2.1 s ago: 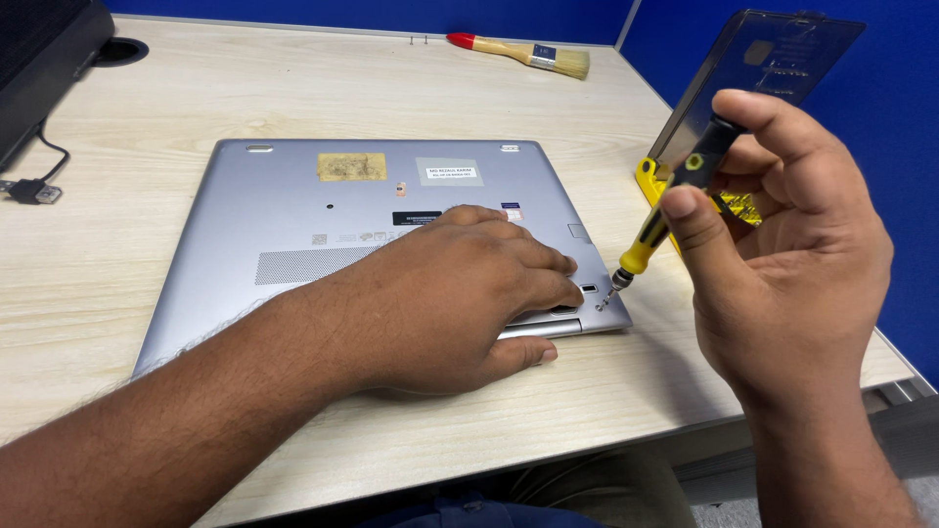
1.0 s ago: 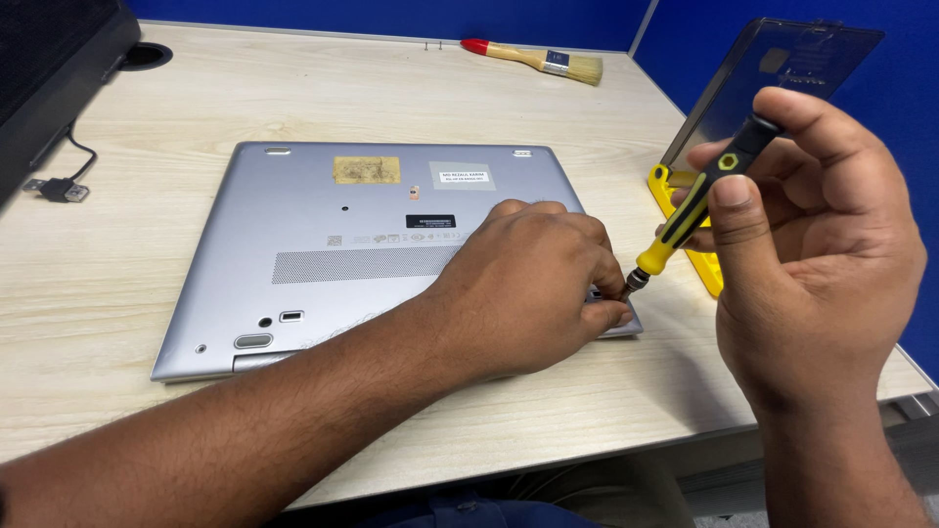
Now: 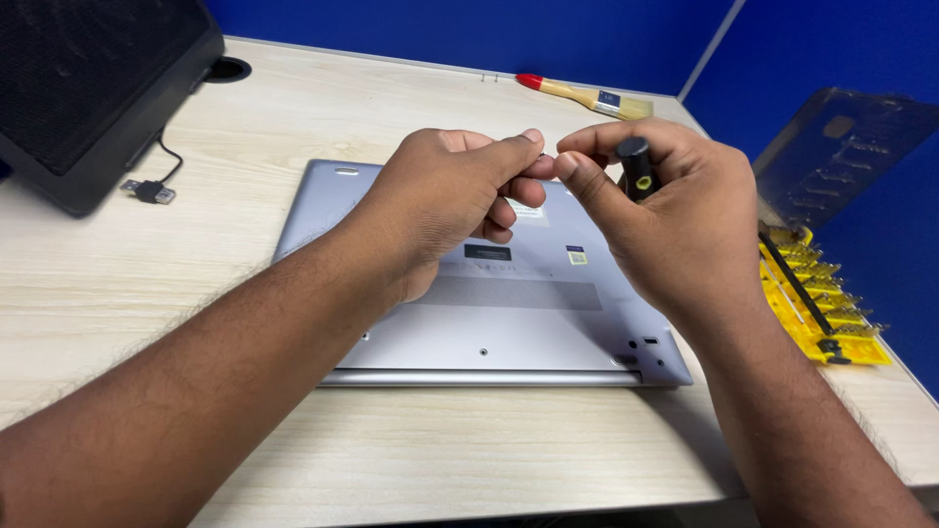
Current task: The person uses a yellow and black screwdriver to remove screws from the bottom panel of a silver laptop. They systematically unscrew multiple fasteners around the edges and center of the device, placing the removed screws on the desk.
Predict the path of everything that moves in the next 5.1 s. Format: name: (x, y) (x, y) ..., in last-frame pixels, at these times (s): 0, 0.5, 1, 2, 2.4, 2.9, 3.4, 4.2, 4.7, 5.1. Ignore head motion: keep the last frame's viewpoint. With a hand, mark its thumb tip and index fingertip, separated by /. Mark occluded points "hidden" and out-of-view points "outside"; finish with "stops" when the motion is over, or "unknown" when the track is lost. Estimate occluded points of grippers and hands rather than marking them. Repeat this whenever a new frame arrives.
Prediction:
yellow and black screwdriver: (640, 176) (587, 137) (558, 107) (510, 57) (525, 37) (598, 101) (631, 103) (610, 107) (655, 68) (662, 186)
small black screw: (547, 155) (509, 130) (498, 127) (490, 91) (488, 81) stops
left hand: (531, 140)/(539, 185) (493, 133)/(509, 174) (450, 105)/(490, 138) (333, 94)/(418, 119) (346, 92)/(422, 118) (379, 69)/(454, 107) (428, 143)/(440, 146) (450, 217)/(430, 186) (425, 151)/(435, 127) (258, 179)/(254, 136)
right hand: (562, 163)/(570, 154) (516, 136)/(519, 131) (511, 119)/(514, 133) (497, 72)/(508, 73) (504, 51)/(520, 56) (582, 55)/(568, 50) (641, 54)/(653, 28) (622, 57)/(639, 54) (659, 64)/(649, 52) (614, 204)/(611, 193)

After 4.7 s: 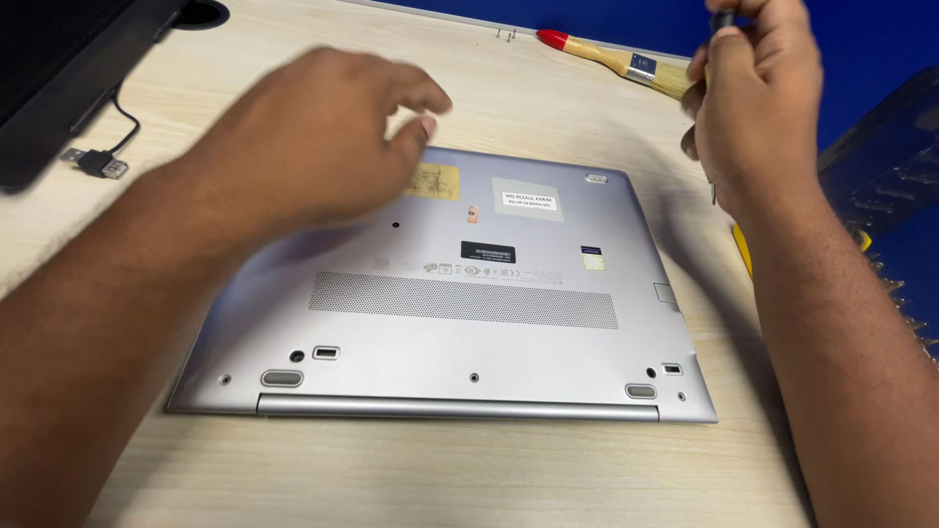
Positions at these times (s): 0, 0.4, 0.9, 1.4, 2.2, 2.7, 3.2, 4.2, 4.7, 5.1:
yellow and black screwdriver: (719, 29) (714, 182) (758, 313) (788, 322) (777, 331) (568, 252) (372, 234) (325, 262) (322, 264) (320, 272)
left hand: (425, 129)/(440, 99) (221, 160)/(221, 105) (224, 276)/(210, 208) (226, 261)/(223, 198) (266, 254)/(239, 208) (385, 307)/(394, 283) (274, 308)/(302, 231) (239, 305)/(285, 248) stops
right hand: (726, 24)/(714, 8) (652, 201)/(649, 185) (681, 315)/(688, 301) (717, 302)/(709, 288) (800, 238)/(722, 244) (613, 193)/(636, 106) (384, 176)/(429, 97) (333, 218)/(363, 147) (322, 223)/(357, 148) (311, 227)/(353, 138)

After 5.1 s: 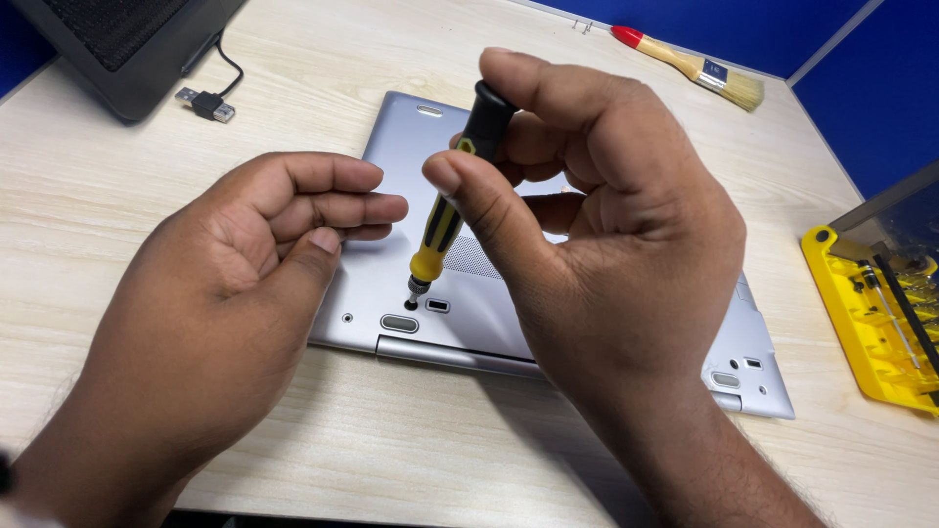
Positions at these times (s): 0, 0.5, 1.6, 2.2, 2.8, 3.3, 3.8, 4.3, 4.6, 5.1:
yellow and black screwdriver: (448, 210) (457, 204) (432, 206) (427, 210) (415, 222) (416, 225) (417, 233) (425, 215) (426, 223) (415, 217)
left hand: (333, 245)/(375, 190) (387, 266)/(409, 205) (395, 253)/(422, 246) (382, 236)/(417, 234) (365, 241)/(402, 236) (359, 236)/(404, 236) (363, 244)/(404, 244) (363, 244)/(406, 238) (361, 246)/(404, 240) (371, 237)/(415, 232)
right hand: (447, 162)/(507, 74) (456, 155)/(514, 71) (414, 169)/(466, 89) (425, 187)/(457, 81) (402, 210)/(443, 91) (403, 211)/(436, 95) (396, 202)/(431, 86) (451, 199)/(465, 91) (414, 209)/(455, 81) (428, 191)/(442, 92)

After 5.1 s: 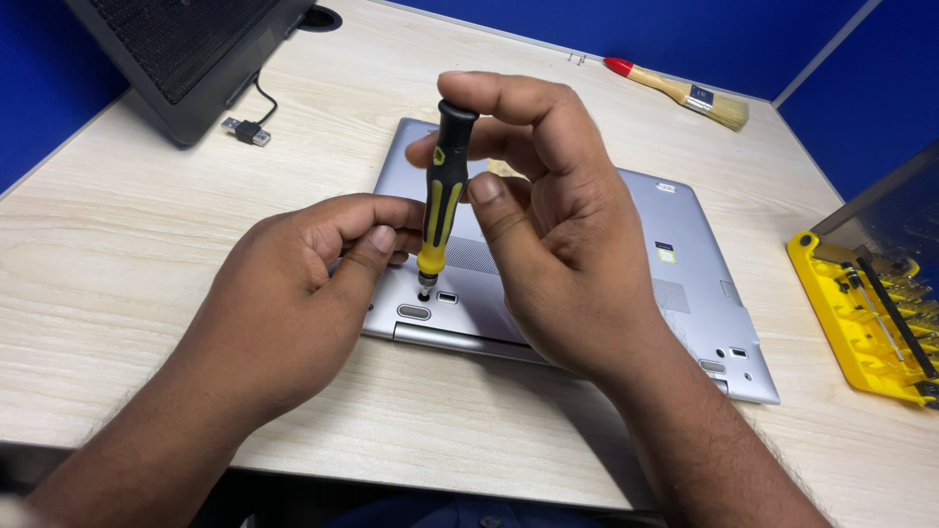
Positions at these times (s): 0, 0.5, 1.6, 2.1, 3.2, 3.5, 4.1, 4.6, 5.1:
left hand: (398, 229)/(434, 228) (396, 232)/(429, 232) (396, 233)/(433, 229) (399, 237)/(423, 243) (399, 230)/(436, 228) (396, 244)/(431, 241) (375, 162)/(383, 160) (428, 187)/(413, 202) (422, 196)/(410, 201)
right hand: (453, 178)/(463, 103) (439, 189)/(445, 78) (448, 180)/(466, 88) (419, 226)/(452, 96) (449, 198)/(466, 106) (455, 193)/(468, 100) (432, 203)/(464, 106) (458, 204)/(471, 104) (463, 197)/(468, 100)

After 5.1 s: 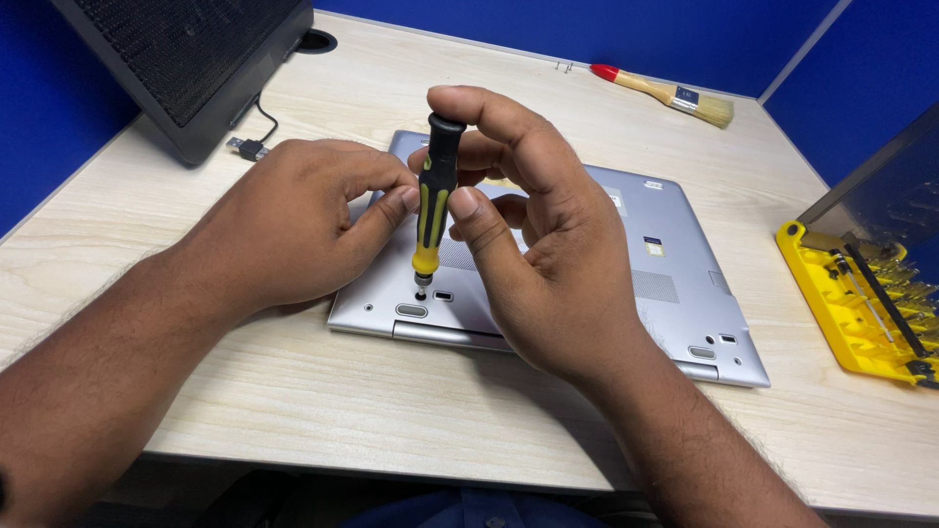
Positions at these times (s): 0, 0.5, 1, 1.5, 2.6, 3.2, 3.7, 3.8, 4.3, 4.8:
yellow and black screwdriver: (433, 207) (434, 209) (441, 208) (455, 202) (450, 208) (452, 208) (456, 204) (455, 204) (451, 208) (449, 210)
left hand: (417, 207)/(407, 212) (360, 231)/(398, 239) (348, 244)/(402, 244) (371, 250)/(409, 250) (357, 245)/(407, 256) stops
right hand: (453, 205)/(454, 115) (432, 202)/(442, 108) (447, 188)/(460, 108) (471, 178)/(489, 92) (461, 188)/(479, 102) (464, 186)/(479, 100) (470, 181)/(489, 95) (470, 181)/(490, 94) (464, 189)/(479, 103) (460, 191)/(482, 108)

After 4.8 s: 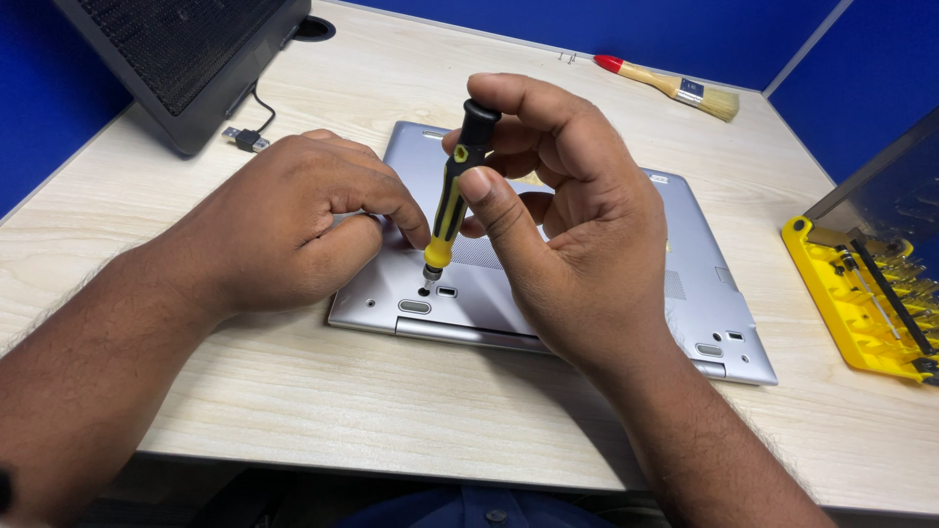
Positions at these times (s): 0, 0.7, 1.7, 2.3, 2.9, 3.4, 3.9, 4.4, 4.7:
right hand: (463, 180)/(486, 94) (459, 186)/(500, 85) (454, 185)/(499, 86) (451, 190)/(496, 90) (439, 204)/(476, 95) (437, 202)/(475, 102) (458, 185)/(474, 90) (463, 171)/(469, 104) (441, 198)/(473, 107)

